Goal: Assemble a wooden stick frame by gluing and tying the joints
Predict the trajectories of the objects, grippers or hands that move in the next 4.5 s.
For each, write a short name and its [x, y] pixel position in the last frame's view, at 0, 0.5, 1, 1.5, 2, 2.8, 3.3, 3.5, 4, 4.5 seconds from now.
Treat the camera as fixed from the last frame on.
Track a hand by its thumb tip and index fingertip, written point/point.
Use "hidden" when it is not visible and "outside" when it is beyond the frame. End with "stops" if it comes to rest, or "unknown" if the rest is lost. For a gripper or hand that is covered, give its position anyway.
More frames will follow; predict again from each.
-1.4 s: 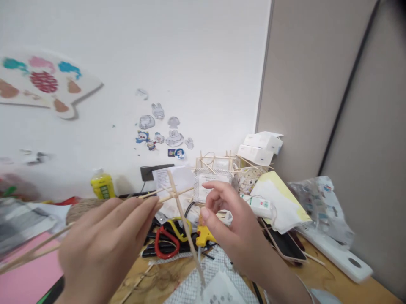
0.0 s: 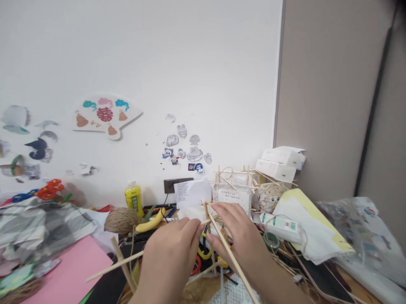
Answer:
wooden stick frame: [216, 228] [212, 235] [211, 237] [217, 230] stops
left hand: [198, 225]/[194, 239] [201, 230]/[202, 242] [202, 229]/[201, 244] [205, 229]/[201, 239] [205, 229]/[203, 238] [204, 230]/[205, 236] [204, 229]/[204, 238] [204, 229]/[205, 238] [203, 229]/[205, 239] [204, 229]/[207, 234]
right hand: [211, 232]/[209, 207] [205, 241]/[206, 213] [216, 228]/[205, 214] [214, 233]/[204, 213] [216, 233]/[205, 212] [216, 232]/[203, 212] stops

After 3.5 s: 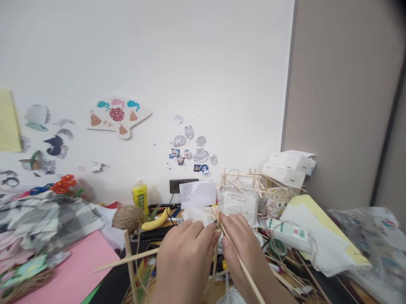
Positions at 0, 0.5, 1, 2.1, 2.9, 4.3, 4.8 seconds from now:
left hand: [212, 231]/[213, 241] [212, 231]/[213, 242] [213, 231]/[215, 236] [217, 233]/[218, 232] [217, 236]/[220, 232] [214, 232]/[219, 228] [212, 232]/[217, 228]

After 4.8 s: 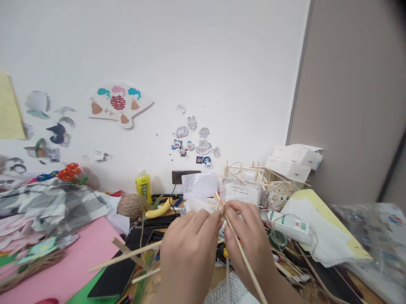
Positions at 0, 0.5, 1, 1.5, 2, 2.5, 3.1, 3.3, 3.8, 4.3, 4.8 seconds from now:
left hand: [216, 221]/[221, 218] [216, 223]/[220, 220] [215, 222]/[219, 220] [216, 222]/[218, 220] [212, 221]/[217, 221] [213, 221]/[217, 220] [213, 223]/[217, 222] [213, 221]/[217, 221] [213, 223]/[217, 225] [211, 222]/[214, 227] [213, 218]/[216, 216]
right hand: [231, 227]/[218, 204] [230, 226]/[219, 206] [229, 225]/[219, 206] [230, 227]/[221, 205] [230, 227]/[222, 212] [231, 226]/[222, 208] [231, 226]/[221, 212] [230, 224]/[221, 213] [228, 221]/[219, 214] [225, 221]/[218, 213] [222, 222]/[217, 207]

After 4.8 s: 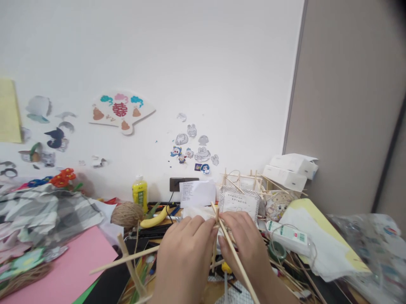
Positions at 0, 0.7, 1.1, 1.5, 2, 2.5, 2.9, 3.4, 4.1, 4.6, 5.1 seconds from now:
left hand: [212, 228]/[215, 226] [213, 226]/[210, 237] [209, 226]/[208, 240] [211, 227]/[213, 239] [211, 227]/[211, 241] [213, 230]/[213, 245] [214, 231]/[214, 245] [213, 233]/[214, 246] [214, 230]/[213, 246] [213, 231]/[212, 250] [212, 234]/[214, 246]
right hand: [222, 233]/[217, 216] [219, 241]/[215, 220] [219, 242]/[214, 221] [222, 240]/[216, 219] [222, 244]/[215, 222] [224, 246]/[215, 225] [220, 244]/[216, 225] [222, 245]/[219, 224] [223, 244]/[217, 224] [223, 247]/[217, 228] [221, 250]/[217, 226]

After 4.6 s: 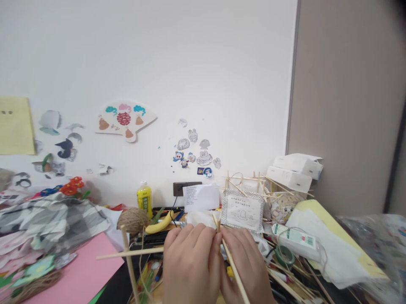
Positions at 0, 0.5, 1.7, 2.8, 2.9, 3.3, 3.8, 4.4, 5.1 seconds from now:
wooden stick frame: [223, 241] [222, 237] [226, 239] [225, 238] [225, 238] [224, 239] [229, 236] [225, 234] [222, 236]
left hand: [215, 236]/[214, 255] [214, 239]/[216, 252] [217, 238]/[222, 241] [217, 238]/[221, 243] [217, 238]/[220, 239] [215, 237]/[221, 239] [219, 237]/[224, 236] [213, 233]/[220, 230] [212, 231]/[214, 237]
right hand: [225, 252]/[219, 233] [223, 255]/[219, 231] [228, 241]/[220, 226] [226, 242]/[219, 232] [227, 243]/[218, 232] [224, 245]/[218, 232] [235, 248]/[222, 225] [229, 243]/[218, 222] [226, 240]/[215, 224]

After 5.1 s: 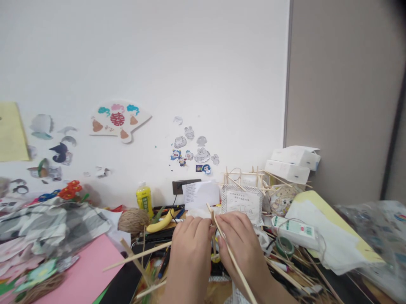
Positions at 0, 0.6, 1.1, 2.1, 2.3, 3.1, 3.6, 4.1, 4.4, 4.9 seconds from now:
wooden stick frame: [220, 231] [218, 233] [217, 234] [214, 236] [214, 236] [216, 236] [215, 238] [216, 235] stops
left hand: [210, 227]/[213, 233] [206, 227]/[209, 235] [206, 228]/[205, 244] [206, 231]/[198, 248] [206, 230]/[199, 248] [205, 230]/[206, 247] [205, 231]/[205, 251] [205, 233]/[209, 250] [205, 231]/[211, 249] [206, 232]/[212, 247]
right hand: [224, 235]/[213, 220] [221, 235]/[209, 224] [222, 239]/[210, 229] [222, 243]/[208, 231] [222, 241]/[208, 229] [223, 241]/[209, 229] [222, 244]/[208, 230] [224, 241]/[210, 228] stops

